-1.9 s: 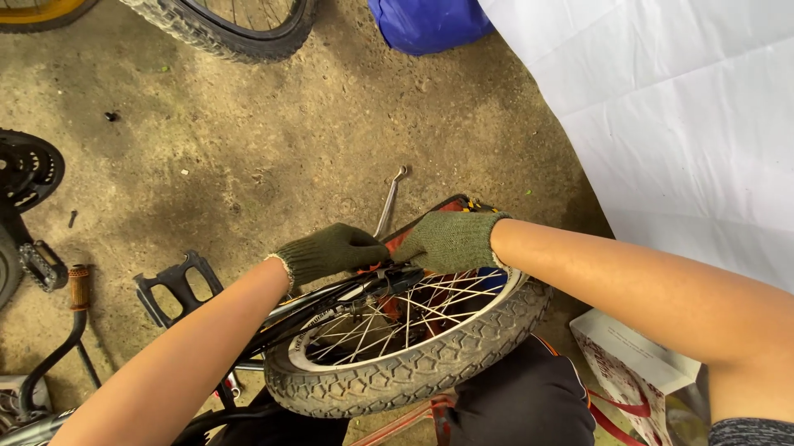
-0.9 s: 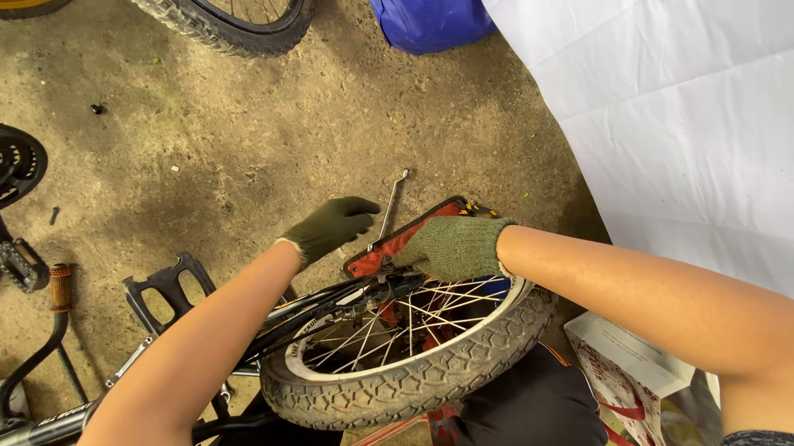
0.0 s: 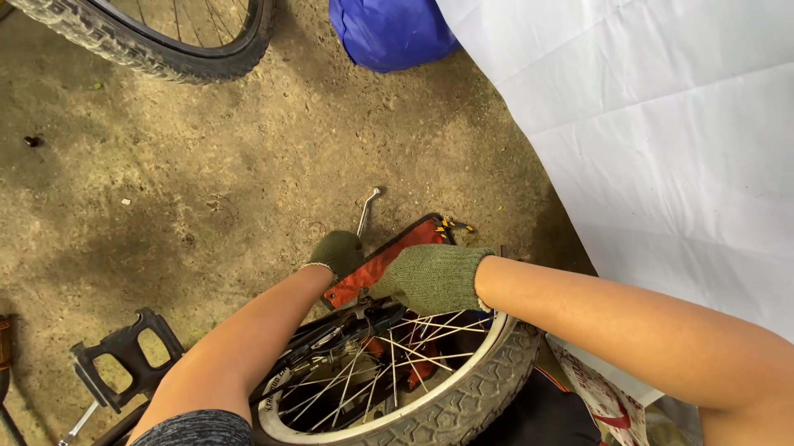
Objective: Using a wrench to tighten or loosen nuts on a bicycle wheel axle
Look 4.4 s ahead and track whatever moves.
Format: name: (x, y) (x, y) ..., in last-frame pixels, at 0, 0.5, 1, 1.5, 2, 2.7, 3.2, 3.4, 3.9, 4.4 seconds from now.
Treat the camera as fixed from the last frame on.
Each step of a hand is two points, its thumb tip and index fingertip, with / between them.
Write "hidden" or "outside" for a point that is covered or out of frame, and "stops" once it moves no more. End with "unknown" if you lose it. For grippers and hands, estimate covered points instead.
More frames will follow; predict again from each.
silver ring wrench: (362, 225) (350, 223) (320, 216) (316, 237) (318, 227) (304, 253) (301, 223) (297, 231) (324, 276) (343, 293)
left hand: (362, 259)/(354, 256) (340, 242)/(334, 233) (342, 239)/(331, 225) (352, 240)/(344, 233) (344, 220)/(341, 222) (304, 223)/(319, 222) (321, 212)/(324, 201) (325, 227)/(328, 215) (345, 261)/(351, 252) (356, 275)/(365, 262)
right hand: (404, 298)/(374, 299) (402, 299)/(375, 302) (397, 299)/(372, 299) (407, 297)/(386, 303) (406, 295)/(389, 306) (400, 303)/(372, 297) (397, 302)/(369, 296) (394, 301)/(371, 297) (398, 297)/(378, 290) (408, 288)/(390, 298)

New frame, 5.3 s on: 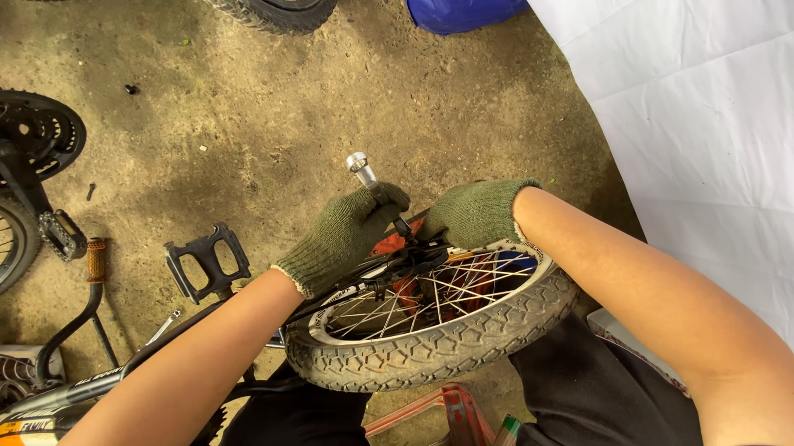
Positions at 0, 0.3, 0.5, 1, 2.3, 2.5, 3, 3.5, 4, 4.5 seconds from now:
silver ring wrench: (382, 198) (396, 204) (405, 212) (384, 185) (400, 214) (407, 215) (419, 230) (356, 246) (352, 249) (404, 234)
left hand: (384, 202)/(405, 203) (405, 215)/(417, 211) (414, 219)/(419, 221) (396, 196)/(407, 194) (413, 222)/(415, 228) (418, 224)/(422, 226) (422, 238)/(421, 225) (356, 250)/(353, 244) (330, 261)/(343, 248) (397, 238)/(407, 234)
right hand: (444, 248)/(427, 243) (449, 237)/(429, 252) (456, 236)/(454, 248) (447, 246)/(425, 247) (455, 237)/(453, 248) (455, 237)/(465, 248) (459, 239)/(468, 248) (446, 249)/(428, 248) (451, 246)/(425, 246) (445, 248)/(420, 246)

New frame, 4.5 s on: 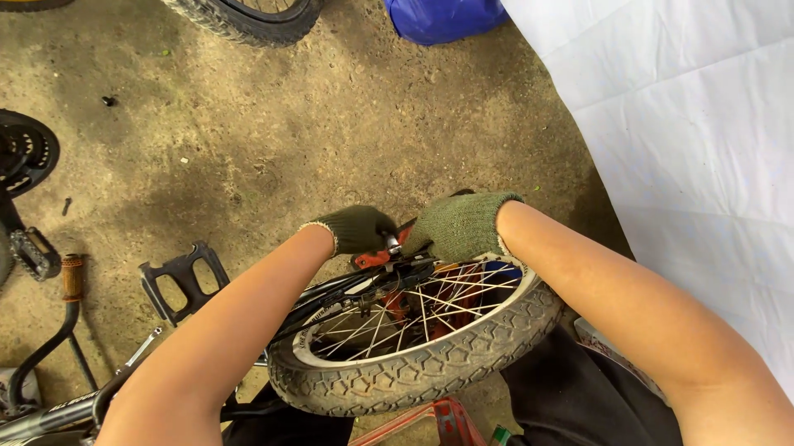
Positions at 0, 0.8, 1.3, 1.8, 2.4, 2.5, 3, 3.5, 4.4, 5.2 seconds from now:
silver ring wrench: (391, 242) (458, 201) (415, 217) (347, 259) (353, 251) (370, 245) (457, 205) (407, 195) (381, 200) (411, 213)
left hand: (384, 246)/(394, 241) (428, 227)/(444, 205) (413, 235)/(419, 225) (350, 264)/(348, 253) (343, 258)/(345, 258) (367, 247)/(363, 247) (455, 203)/(465, 198) (417, 196)/(411, 203) (398, 203)/(395, 195) (424, 223)/(420, 212)
right hand: (431, 258)/(406, 255) (435, 259)/(438, 258) (458, 256)/(455, 262) (440, 265)/(413, 263) (447, 255)/(414, 256) (448, 257)/(415, 256) (465, 243)/(426, 258) (443, 244)/(434, 254) (473, 241)/(470, 249) (418, 238)/(415, 256)

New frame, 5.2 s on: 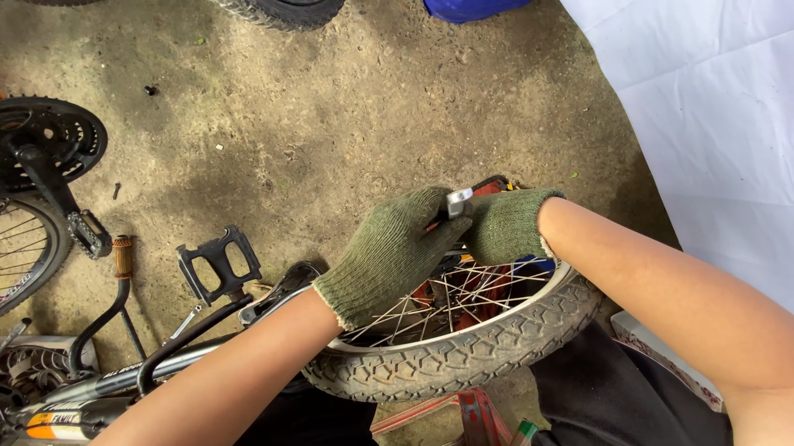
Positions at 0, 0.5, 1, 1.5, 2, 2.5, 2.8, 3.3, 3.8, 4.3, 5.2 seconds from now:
silver ring wrench: (449, 211) (361, 242) (368, 240) (440, 220) (494, 189) (486, 190) (435, 240) (371, 255) (360, 248) (419, 231) (416, 250)
left hand: (464, 221)/(459, 209) (354, 246)/(341, 224) (352, 255)/(349, 250) (431, 219)/(461, 216) (487, 193)/(501, 183) (495, 197)/(484, 198) (468, 249)/(462, 248) (352, 274)/(360, 243) (344, 259)/(347, 261) (420, 227)/(435, 228) (439, 262)/(453, 247)
right hand: (452, 233)/(449, 252) (465, 257)/(438, 251) (486, 252)/(444, 245) (496, 238)/(447, 247) (497, 235)/(470, 252) (498, 244)/(478, 252) (513, 248)/(480, 257) (499, 236)/(453, 239) (498, 246)/(462, 242) (497, 248)/(463, 245) (495, 253)/(468, 252)

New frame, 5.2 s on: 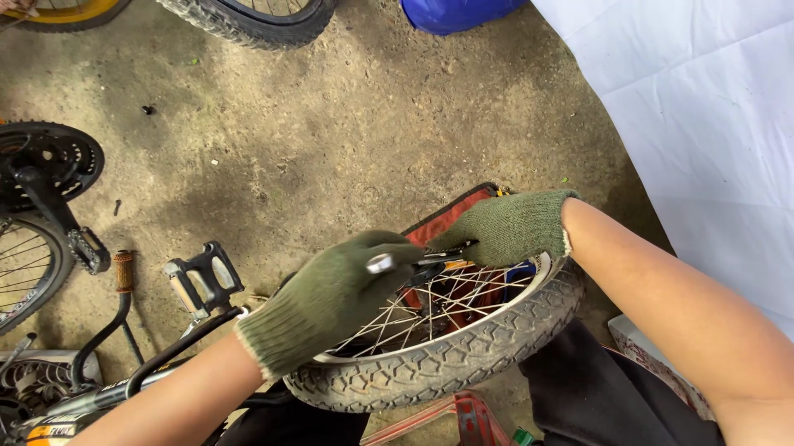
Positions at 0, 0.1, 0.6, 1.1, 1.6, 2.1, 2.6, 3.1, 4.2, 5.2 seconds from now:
silver ring wrench: (385, 263) (355, 274) (338, 266) (397, 242) (465, 204) (404, 226) (339, 264) (372, 238) (455, 187) (378, 210)
left hand: (408, 274)/(422, 258) (387, 285)/(396, 269) (318, 285)/(332, 260) (391, 235)/(387, 239) (449, 200)/(464, 187) (423, 239)/(428, 237) (315, 284)/(327, 268) (366, 239)/(361, 235) (480, 197)/(480, 199) (384, 204)/(393, 204)
right hand: (468, 263)/(444, 262) (469, 261)/(442, 261) (467, 259)/(436, 254) (471, 257)/(441, 255) (475, 249)/(448, 251) (470, 249)/(454, 249) (464, 252)/(440, 251) (463, 256)/(442, 254) (478, 247)/(474, 252) (478, 248)/(435, 247)

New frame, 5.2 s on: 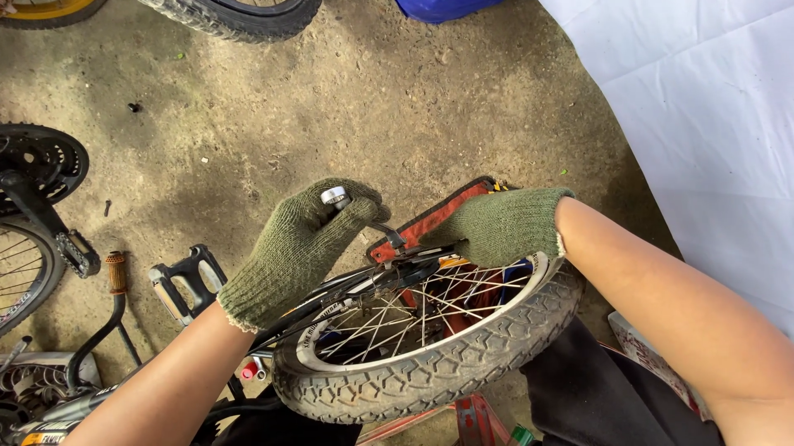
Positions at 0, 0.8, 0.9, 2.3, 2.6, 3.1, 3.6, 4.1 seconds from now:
silver ring wrench: (365, 218) (343, 241) (335, 254) (461, 202) (472, 194) (333, 263) (325, 271) (337, 259)
left hand: (371, 213)/(381, 211) (353, 234)/(366, 208) (317, 243)/(322, 217) (495, 182)/(489, 179) (467, 192)/(472, 193) (364, 255)/(374, 261) (309, 289)/(297, 287) (320, 267)/(309, 261)
right hand: (475, 252)/(431, 250) (481, 247)/(431, 250) (475, 245)/(429, 243) (469, 249)/(450, 251) (479, 252)/(480, 258) (481, 245)/(420, 244) (460, 252)/(423, 246) (465, 257)/(426, 250)

